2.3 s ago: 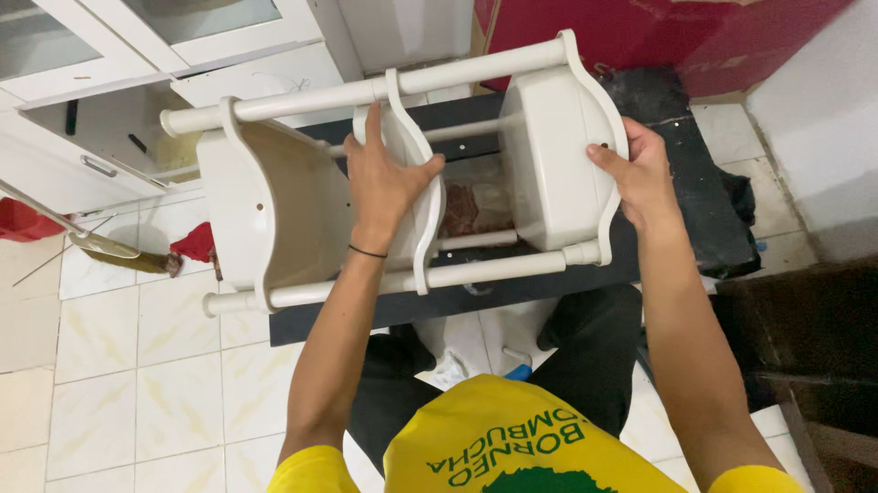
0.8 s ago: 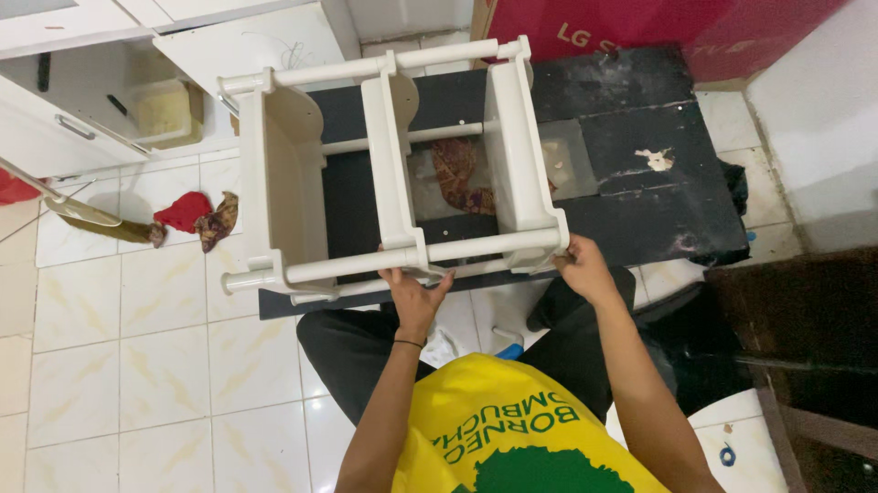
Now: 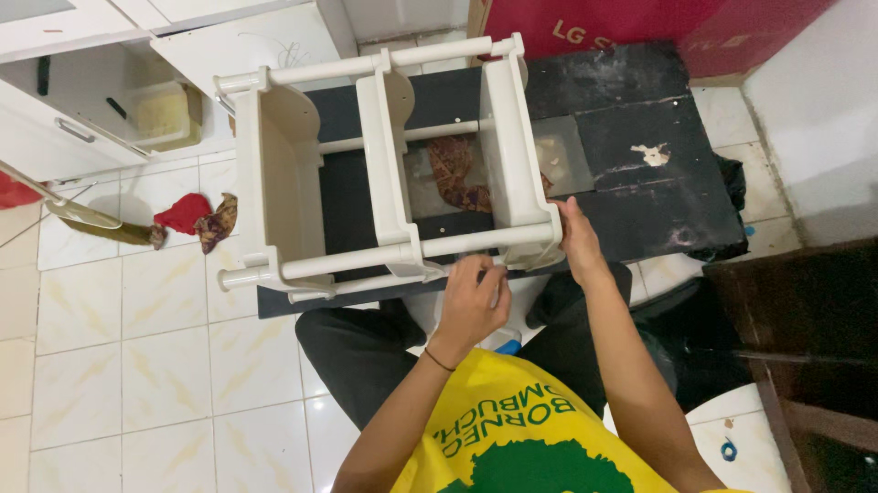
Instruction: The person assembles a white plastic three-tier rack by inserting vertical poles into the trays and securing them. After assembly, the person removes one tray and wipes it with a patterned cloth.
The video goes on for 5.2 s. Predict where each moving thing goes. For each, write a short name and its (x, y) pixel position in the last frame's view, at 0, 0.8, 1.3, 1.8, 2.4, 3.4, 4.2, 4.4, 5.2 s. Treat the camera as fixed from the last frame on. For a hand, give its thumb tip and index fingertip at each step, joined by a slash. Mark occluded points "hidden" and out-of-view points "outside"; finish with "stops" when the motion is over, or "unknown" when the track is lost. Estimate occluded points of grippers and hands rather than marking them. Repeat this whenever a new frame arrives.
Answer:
white plastic rack with poles: (357, 175) (360, 174) (348, 186) (355, 184) (346, 188) (348, 188) (344, 187) stops
white plastic tray: (517, 153) (537, 132) (502, 109) (504, 124) (485, 124) (488, 128) (481, 124) stops
left hand: (503, 284)/(503, 271) (522, 247)/(527, 216) (491, 253)/(489, 245) (497, 263)/(499, 250) (491, 271)/(484, 261) (479, 247)/(478, 248) (491, 269)/(488, 250) (490, 251)/(488, 251) (499, 264)/(490, 250)
right hand: (571, 201)/(542, 202) (583, 183)/(560, 204) (571, 184)/(542, 184) (573, 179)/(546, 195) (508, 216)/(514, 198) (526, 194)/(523, 205) (519, 213)/(520, 201) (517, 215)/(516, 202) (527, 218)/(521, 200)

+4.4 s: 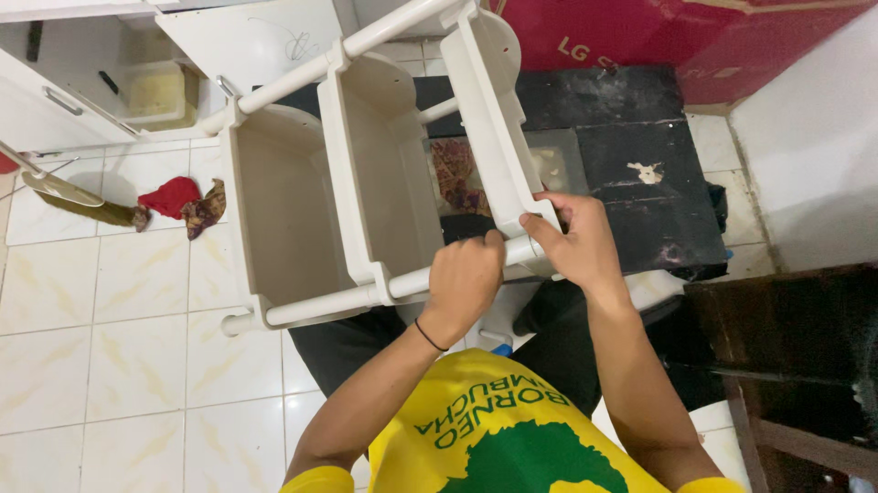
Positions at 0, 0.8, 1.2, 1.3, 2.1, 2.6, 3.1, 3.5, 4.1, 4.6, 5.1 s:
white plastic tray: (494, 130) (491, 131) (490, 130) (488, 130) (493, 125) (509, 122) (497, 128) (500, 129) (519, 127) (506, 127) (503, 130)
left hand: (492, 254)/(491, 254) (501, 267)/(493, 253) (493, 255)/(490, 252) (492, 263)/(495, 250) (496, 281)/(501, 267) (499, 276)/(504, 262) (491, 262)/(489, 255) (491, 283)/(497, 270) (490, 285)/(486, 271) (480, 271)/(476, 269) (402, 293)/(387, 280)
right hand: (523, 219)/(522, 206) (532, 223)/(526, 205) (533, 221)/(527, 205) (534, 223)/(529, 208) (536, 222)/(532, 203) (544, 220)/(539, 202) (537, 209)/(535, 208) (542, 215)/(542, 212) (560, 207)/(555, 205) (548, 206)/(548, 204) (550, 213)/(552, 210)

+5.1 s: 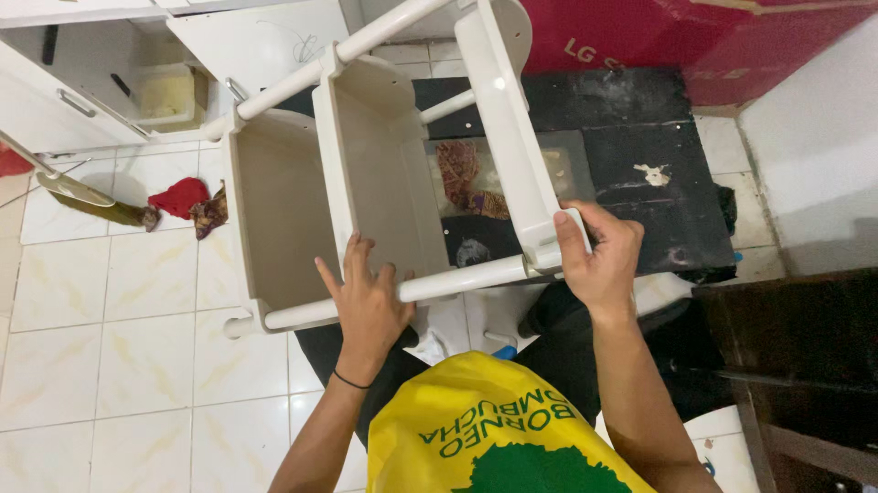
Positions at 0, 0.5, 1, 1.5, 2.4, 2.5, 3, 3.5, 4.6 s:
white plastic rack with poles: (351, 189) (360, 182) (380, 159) (381, 148) (364, 138) stops
white plastic tray: (513, 130) (551, 127) (626, 120) (585, 139) (536, 173) (532, 166) (498, 135) (470, 152) (529, 158)
purple and brown patterned cloth: (464, 181) (464, 181) (464, 181) (464, 181) (464, 181) (464, 181) (464, 181) (464, 181) (610, 162)
left hand: (408, 291)/(394, 278) (391, 274)/(382, 276) (370, 222)/(365, 225) (318, 229)/(311, 226) (470, 287)/(453, 268) (526, 314)/(483, 249) (540, 250)/(490, 201) (523, 254)/(457, 217) (546, 261)/(490, 210)
right hand: (559, 213)/(561, 210) (605, 211)/(607, 205) (690, 177)/(690, 178) (707, 176)/(696, 174) (604, 211)/(600, 209) (598, 212)/(591, 210) (545, 206)/(540, 203) (546, 200)/(527, 201) (622, 241)/(625, 238)

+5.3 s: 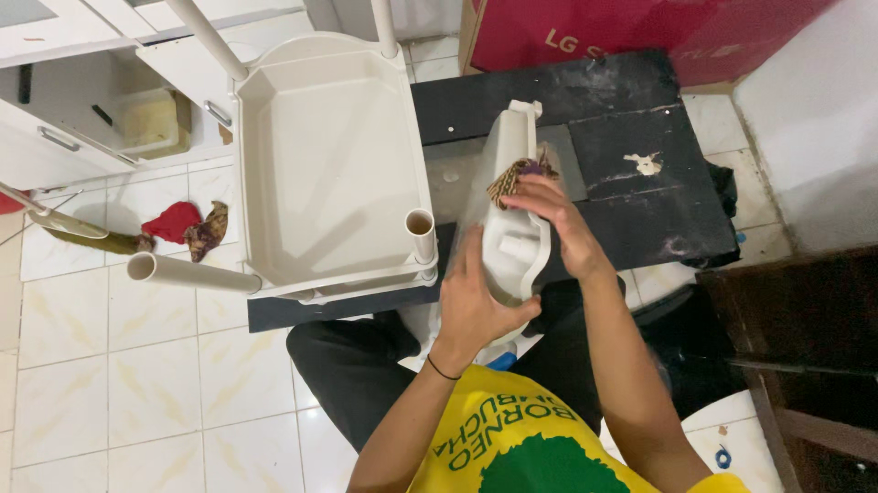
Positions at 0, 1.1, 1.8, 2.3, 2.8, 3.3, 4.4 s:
white plastic tray: (508, 219) (527, 241) (525, 226) (515, 201) (516, 190) (506, 182) (556, 237)
purple and brown patterned cloth: (521, 178) hidden (580, 178) (569, 204) (566, 202) (563, 161) (620, 179)
left hand: (534, 298)/(477, 225) (550, 253)/(482, 189) (564, 299)/(480, 213) (542, 273)/(490, 205) (551, 259)/(488, 196) (548, 251)/(488, 196) (582, 204)/(551, 174)
right hand: (562, 207)/(509, 197) (566, 280)/(530, 242) (562, 218)/(582, 185) (529, 266)/(519, 235) (546, 254)/(533, 220) (536, 214)/(533, 167) (599, 230)/(591, 203)

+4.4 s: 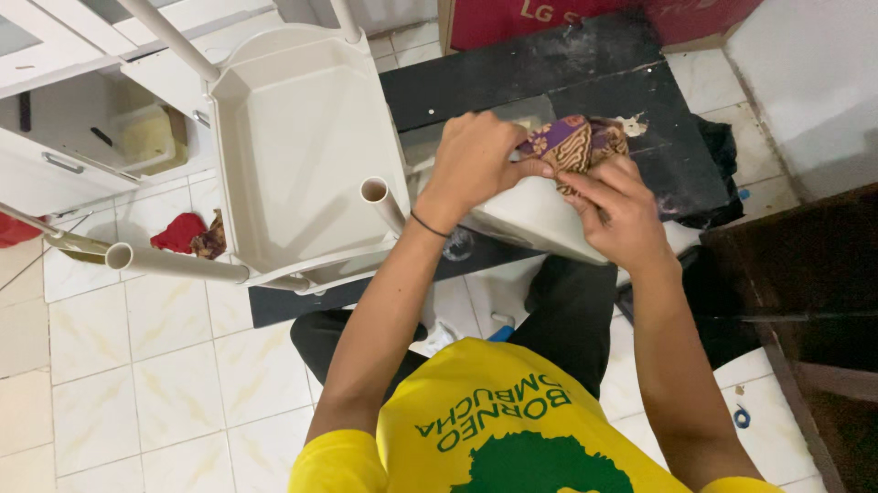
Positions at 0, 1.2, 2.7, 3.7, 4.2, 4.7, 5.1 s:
white plastic tray: (532, 212) (487, 190) (479, 192) (490, 211) (492, 186) (499, 176) (494, 163)
purple and brown patterned cloth: (573, 145) (514, 107) (481, 270) (512, 261) (500, 252) (502, 283) (499, 257)
left hand: (554, 176)/(522, 149) (469, 193)/(461, 181) (444, 244)/(444, 232) (467, 282)/(469, 237) (439, 230)/(462, 218) (418, 226)/(474, 196) (423, 233)/(479, 196)
right hand: (575, 201)/(563, 174) (499, 177)/(493, 148) (490, 281)/(483, 259) (500, 227)/(496, 209) (488, 238)/(477, 209) (493, 273)/(482, 248) (499, 178)/(502, 137)

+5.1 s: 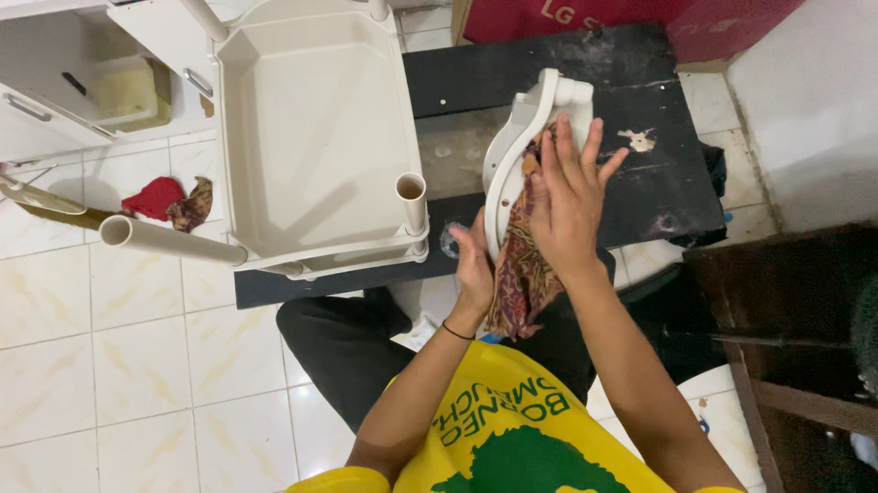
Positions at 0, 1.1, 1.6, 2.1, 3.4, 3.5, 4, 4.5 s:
white plastic tray: (528, 164) (538, 178) (520, 185) (511, 187) (541, 181) (544, 178) (549, 178) (524, 158)
purple and brown patterned cloth: (524, 260) (504, 288) (506, 295) (515, 263) (517, 282) (528, 286) (581, 234) (517, 274)
left hand: (448, 228)/(506, 196) (449, 219)/(498, 198) (448, 220)/(493, 207) (457, 218)/(491, 214) (515, 216)/(512, 210) (535, 204)/(520, 227) (546, 213)/(538, 226) (490, 206)/(530, 219)
right hand: (534, 181)/(542, 140) (510, 256)/(492, 222) (518, 225)/(510, 187) (529, 196)/(531, 156) (551, 231)/(549, 216) (553, 243)/(539, 232) (594, 211)/(630, 196) (515, 230)/(528, 220)

